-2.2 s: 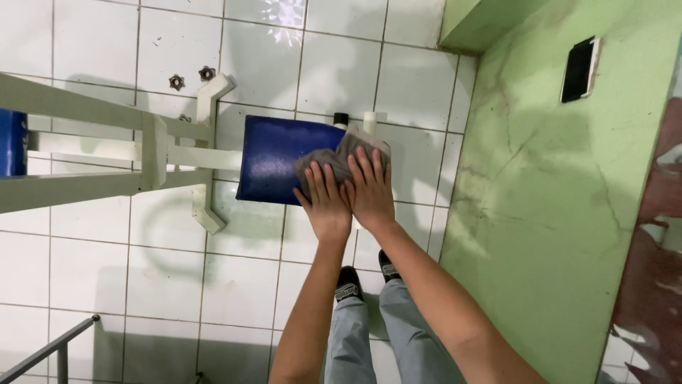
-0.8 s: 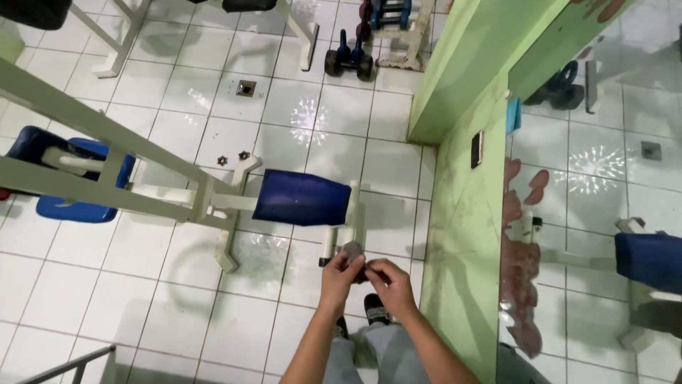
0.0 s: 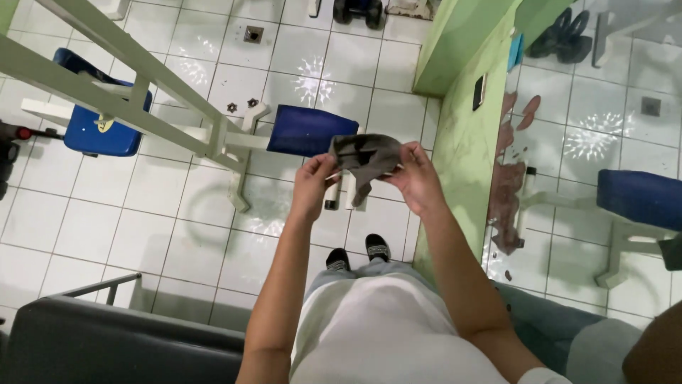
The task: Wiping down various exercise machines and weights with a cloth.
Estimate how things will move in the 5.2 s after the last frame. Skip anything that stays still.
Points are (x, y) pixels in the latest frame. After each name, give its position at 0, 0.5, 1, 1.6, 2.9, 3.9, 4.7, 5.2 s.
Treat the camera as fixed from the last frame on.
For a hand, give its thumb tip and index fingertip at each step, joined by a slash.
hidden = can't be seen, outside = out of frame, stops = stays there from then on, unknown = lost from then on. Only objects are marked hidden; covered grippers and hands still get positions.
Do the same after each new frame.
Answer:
grey cleaning cloth: (365, 159) (357, 166) (352, 174) (358, 166) (354, 157) (354, 180) (358, 174) (364, 178)
left hand: (333, 159)/(334, 159) (316, 161)/(326, 159) (321, 163)/(318, 150) (320, 163)/(315, 155) (299, 157)/(304, 156) (341, 175)/(344, 175) (331, 185)/(327, 169) (342, 179)/(332, 170)
right hand: (404, 147)/(400, 152) (390, 157)/(396, 152) (385, 161)/(373, 161) (376, 153)/(371, 147) (396, 147)/(391, 147) (358, 189)/(364, 169) (389, 166)/(381, 153) (399, 166)/(396, 159)

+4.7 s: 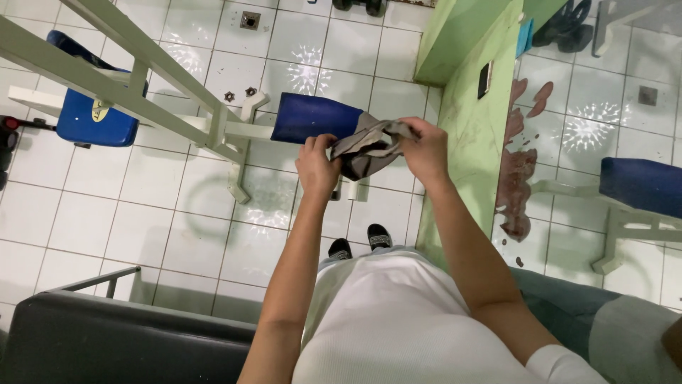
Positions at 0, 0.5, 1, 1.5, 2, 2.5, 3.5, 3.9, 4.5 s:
grey cleaning cloth: (369, 147) (373, 152) (366, 155) (369, 163) (378, 156) (380, 154) (374, 160) (364, 179) (382, 210)
left hand: (339, 160)/(335, 143) (351, 153)/(339, 144) (327, 163)/(324, 165) (321, 175)/(317, 171) (340, 169)/(342, 162) (329, 142)/(342, 146) (348, 151)/(342, 135) (327, 181)/(313, 164) (374, 214)/(368, 191)
right hand: (401, 137)/(394, 123) (408, 140)/(405, 132) (410, 142)/(407, 134) (427, 144)/(421, 136) (422, 136)/(416, 126) (408, 106)/(412, 118) (387, 171)/(388, 148) (397, 184)/(397, 171) (406, 198)/(417, 188)

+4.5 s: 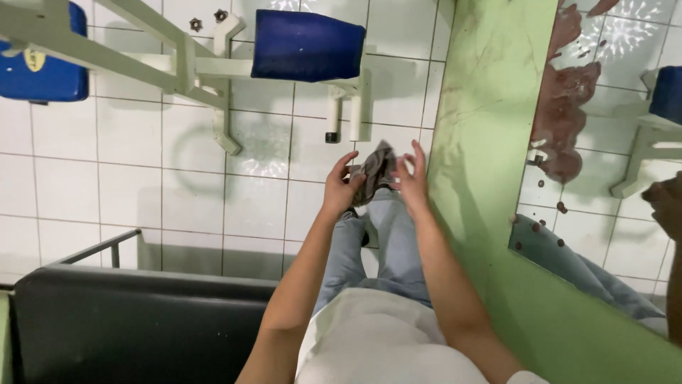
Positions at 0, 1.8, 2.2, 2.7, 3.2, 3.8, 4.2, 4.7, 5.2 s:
grey cleaning cloth: (374, 173) (348, 78) (354, 85) (365, 123) (357, 129) stops
left hand: (365, 178)/(356, 152) (345, 93)/(340, 86) (346, 106)/(344, 98) (352, 126)/(349, 120) (354, 143)/(351, 136) stops
right hand: (402, 158)/(416, 143) (349, 91)/(346, 83) (356, 96)/(354, 81) (368, 124)/(371, 117) (352, 134)/(370, 128) (354, 143)/(353, 129) stops

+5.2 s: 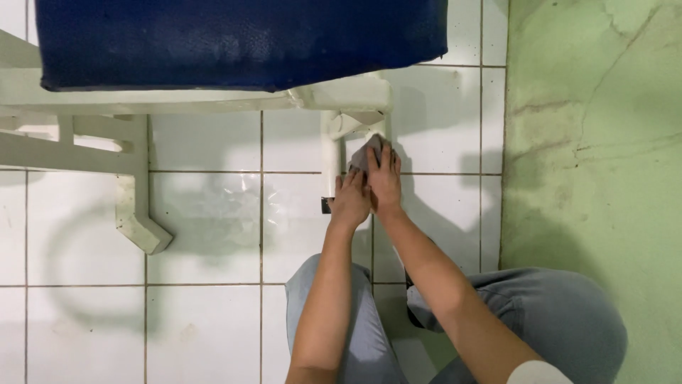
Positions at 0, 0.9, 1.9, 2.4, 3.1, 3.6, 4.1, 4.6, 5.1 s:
grey cleaning cloth: (370, 155) (375, 164) (378, 137) (387, 132) (382, 89) (367, 89) (365, 96) (353, 99) (358, 82)
left hand: (367, 188)/(361, 173) (369, 186)/(362, 169) (396, 174)/(380, 144) (398, 169)/(391, 141) (403, 141)/(399, 113) (396, 140)/(389, 107) (393, 141)/(390, 118) (391, 131)/(374, 109) (395, 144)/(384, 133)
right hand: (368, 170)/(369, 147) (365, 184)/(393, 159) (386, 158)/(388, 157) (393, 142)/(393, 115) (383, 122)/(369, 97) (363, 119)/(358, 89) (362, 120)/(360, 88) (344, 107)/(361, 74) (347, 90)/(372, 62)

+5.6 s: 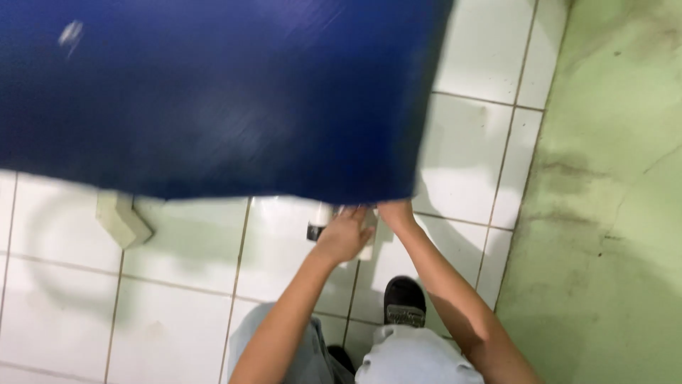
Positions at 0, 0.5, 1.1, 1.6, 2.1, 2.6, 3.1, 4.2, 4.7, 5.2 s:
grey cleaning cloth: (360, 124) (359, 198) (324, 179) (325, 197) (325, 203) (326, 198) (338, 170) (331, 193) (341, 206) (334, 203)
left hand: (377, 231)/(369, 207) (341, 228)/(335, 215) (306, 233)/(300, 219) (320, 219)/(324, 197) (339, 235)/(331, 205) (340, 227)/(338, 203) (339, 199)/(337, 175) (341, 213)/(337, 192) (330, 232)/(332, 217) (311, 211)/(307, 201)
right hand: (373, 179)/(381, 157) (360, 214)/(355, 191) (323, 193)/(328, 169) (333, 226)/(333, 195) (345, 240)/(336, 209) (324, 220)/(334, 199) (337, 181)/(343, 166) (308, 202)/(339, 177) (320, 220)/(331, 196) (333, 232)/(323, 209)

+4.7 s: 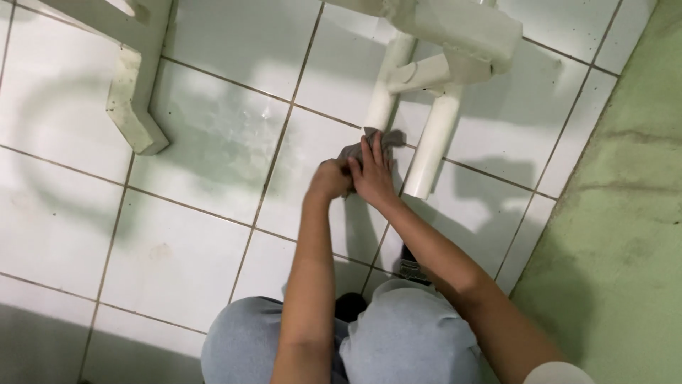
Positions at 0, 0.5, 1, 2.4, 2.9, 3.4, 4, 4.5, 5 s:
grey cleaning cloth: (369, 150) (365, 144) (373, 138) (153, 205) (90, 133) (105, 105) (88, 90) (77, 100) (82, 78)
left hand: (349, 179)/(351, 165) (340, 150)/(333, 140) (355, 160)/(355, 147) (149, 245)/(145, 233) (142, 188)/(145, 177) (135, 175)/(141, 166) (123, 175)/(107, 159) (120, 175)/(98, 159) (124, 176)/(105, 159)
right hand: (351, 158)/(362, 136) (360, 176)/(351, 149) (365, 171)/(358, 143) (167, 193)/(141, 184) (106, 119)/(81, 120) (131, 129)/(106, 123) (115, 108)/(93, 107) (104, 114)/(80, 116) (116, 96)/(85, 92)

